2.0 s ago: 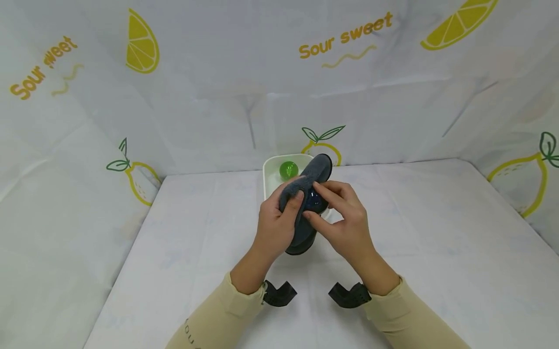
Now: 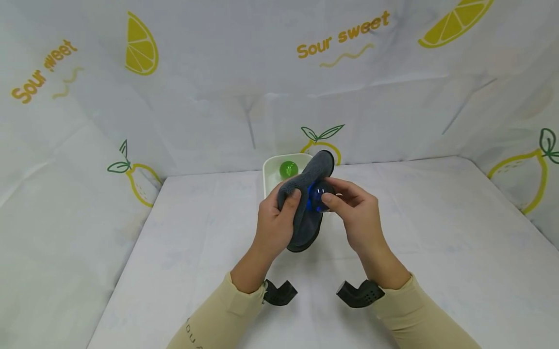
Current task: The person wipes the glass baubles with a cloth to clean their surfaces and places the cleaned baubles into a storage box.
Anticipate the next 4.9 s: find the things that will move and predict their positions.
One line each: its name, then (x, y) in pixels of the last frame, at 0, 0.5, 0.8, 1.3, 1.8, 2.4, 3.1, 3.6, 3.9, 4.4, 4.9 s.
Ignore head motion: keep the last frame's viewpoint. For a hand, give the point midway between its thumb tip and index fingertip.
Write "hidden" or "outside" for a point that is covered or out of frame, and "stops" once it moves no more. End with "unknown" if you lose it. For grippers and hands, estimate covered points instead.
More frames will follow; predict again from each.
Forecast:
dark gray cloth: (304, 200) (303, 198) (303, 199) (299, 194) (302, 190) (300, 196) (300, 199) (303, 192) stops
blue glass bauble: (321, 197) (321, 191) (322, 191) (316, 195) (318, 198) (318, 196) (316, 197) (320, 197) (322, 195) (328, 188) (323, 194)
right hand: (331, 189) (331, 188) (331, 190) (321, 198) (321, 200) (321, 198) (320, 199) (322, 198) (325, 195) (333, 191) (328, 194)

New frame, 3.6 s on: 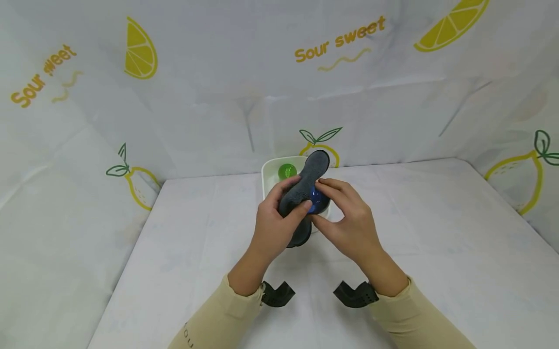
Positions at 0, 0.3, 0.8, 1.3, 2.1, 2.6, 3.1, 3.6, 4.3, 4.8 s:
blue glass bauble: (318, 199) (320, 197) (326, 190) (321, 196) (321, 193) (322, 197) (327, 192) (323, 193) (319, 197) (318, 197)
left hand: (312, 189) (313, 188) (312, 189) (308, 189) (305, 188) (307, 187) (310, 191) (308, 190) (303, 188) (300, 185)
right hand: (320, 200) (323, 198) (332, 193) (327, 196) (329, 194) (324, 198) (332, 193) (329, 196) (325, 200) (323, 199)

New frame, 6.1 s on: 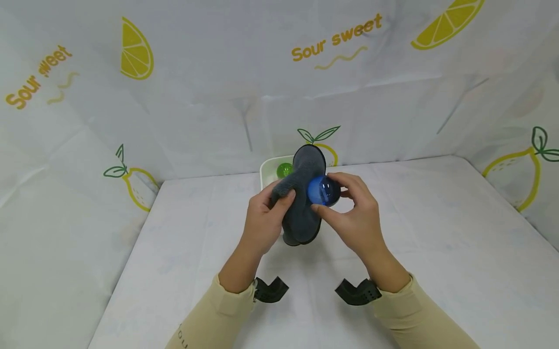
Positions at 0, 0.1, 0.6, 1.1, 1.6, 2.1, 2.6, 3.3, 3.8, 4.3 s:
blue glass bauble: (324, 191) (326, 190) (326, 190) (323, 193) (322, 194) (322, 195) (319, 198) stops
right hand: (329, 192) (330, 191) (330, 190) (326, 194) (324, 196) (324, 196) (323, 199) (316, 202) (316, 199) (320, 197)

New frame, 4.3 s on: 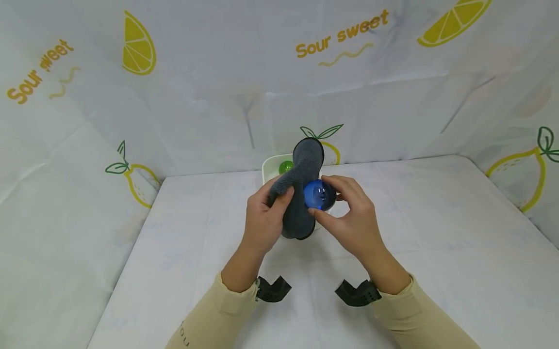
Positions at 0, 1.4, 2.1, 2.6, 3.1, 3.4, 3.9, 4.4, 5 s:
dark gray cloth: (298, 188) (306, 194) (301, 200) (299, 200) (298, 199) (297, 196) (302, 196) (302, 191) (301, 197)
right hand: (324, 196) (336, 183) (332, 189) (332, 192) (324, 195) (322, 196) (333, 187) stops

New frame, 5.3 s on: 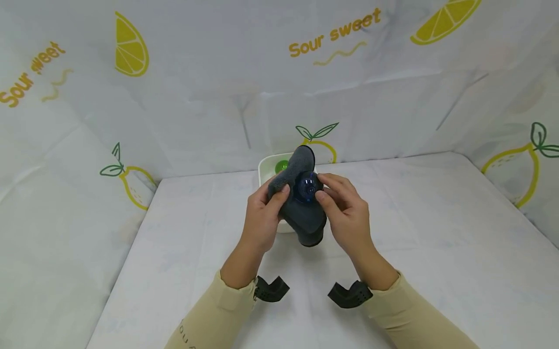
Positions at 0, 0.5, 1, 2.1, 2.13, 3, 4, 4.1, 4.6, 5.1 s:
blue glass bauble: (308, 187) (310, 188) (308, 187) (312, 186) (312, 186) (309, 193) (305, 196) (306, 196) (306, 194) (310, 202)
right hand: (324, 187) (320, 190) (324, 188) (323, 189) (323, 189) (322, 192) (314, 199) (314, 199) (315, 198) (319, 205)

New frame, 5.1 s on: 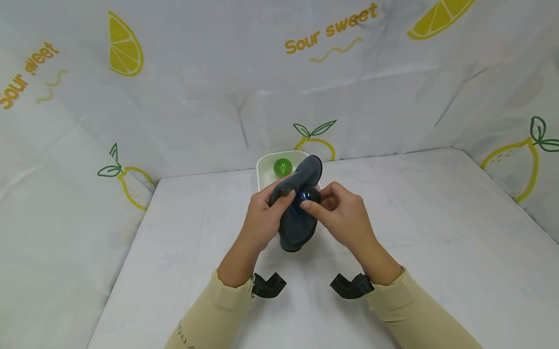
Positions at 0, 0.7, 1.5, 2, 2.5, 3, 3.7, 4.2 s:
dark gray cloth: (295, 203) (288, 195) (293, 195) (291, 195) (295, 195) (296, 194) (218, 177) (219, 201)
blue glass bauble: (307, 201) (300, 203) (305, 195) (306, 192) (309, 194) (310, 192) (306, 187) (292, 198)
left hand: (303, 184) (296, 182) (298, 181) (297, 181) (303, 182) (301, 182) (210, 162) (226, 185)
right hand: (317, 204) (308, 207) (312, 197) (314, 193) (315, 194) (316, 194) (313, 186) (294, 196)

